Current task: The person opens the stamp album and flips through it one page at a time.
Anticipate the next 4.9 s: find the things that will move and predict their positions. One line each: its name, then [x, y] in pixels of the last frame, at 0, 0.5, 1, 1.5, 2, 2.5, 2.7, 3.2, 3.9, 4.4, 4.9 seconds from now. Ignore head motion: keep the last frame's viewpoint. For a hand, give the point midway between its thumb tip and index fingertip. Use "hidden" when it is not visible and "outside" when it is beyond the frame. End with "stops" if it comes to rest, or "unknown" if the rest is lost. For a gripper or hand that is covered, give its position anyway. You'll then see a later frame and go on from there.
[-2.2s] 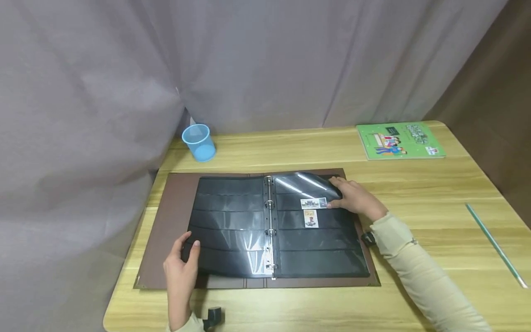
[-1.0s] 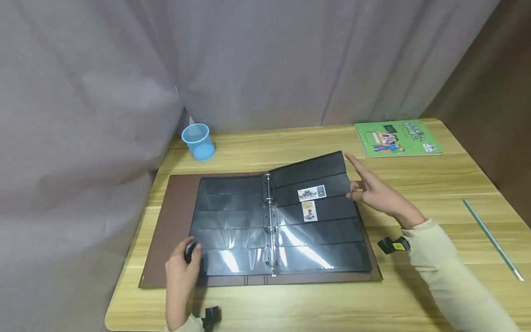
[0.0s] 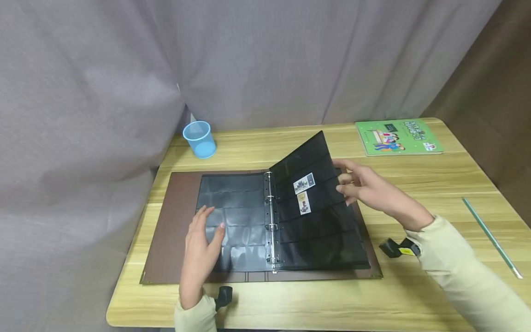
black album page with white and yellow stamps: [312, 206] [300, 201] [286, 203] [272, 193] [257, 204] [245, 207] [239, 211] [235, 212] [235, 209] [236, 205] [232, 211]
left hand: [228, 216] [261, 201] [292, 201] [284, 211] [256, 214] [232, 212] [225, 216] [217, 221] [213, 216] [211, 206] [203, 209]
right hand: [341, 174] [315, 164] [289, 163] [282, 165] [306, 175] [332, 181] [339, 185] [339, 192] stops

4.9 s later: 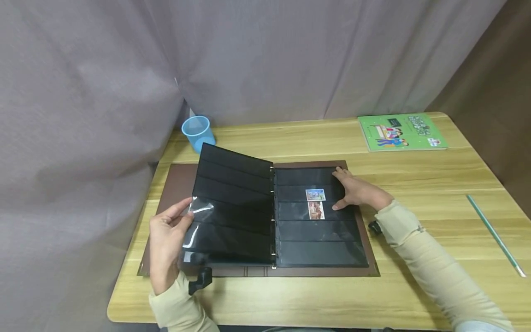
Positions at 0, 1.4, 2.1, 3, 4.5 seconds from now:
black album page with white and yellow stamps: [231, 209] [232, 221] [223, 227] stops
black album page with blue and red-brown stamps: [319, 217] [320, 218] [322, 214] [318, 206] [265, 203]
left hand: [202, 207] [210, 235] [215, 236] [240, 212] [264, 190]

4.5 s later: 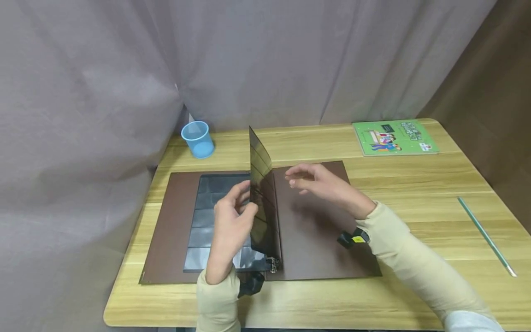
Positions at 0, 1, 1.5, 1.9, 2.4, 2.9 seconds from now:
black album page with blue and red-brown stamps: [263, 202] [252, 199] [247, 201] [245, 204] [235, 210] [228, 214]
left hand: [262, 191] [241, 185] [231, 185] [227, 193] [211, 201] [198, 212]
right hand: [297, 179] [325, 200] stops

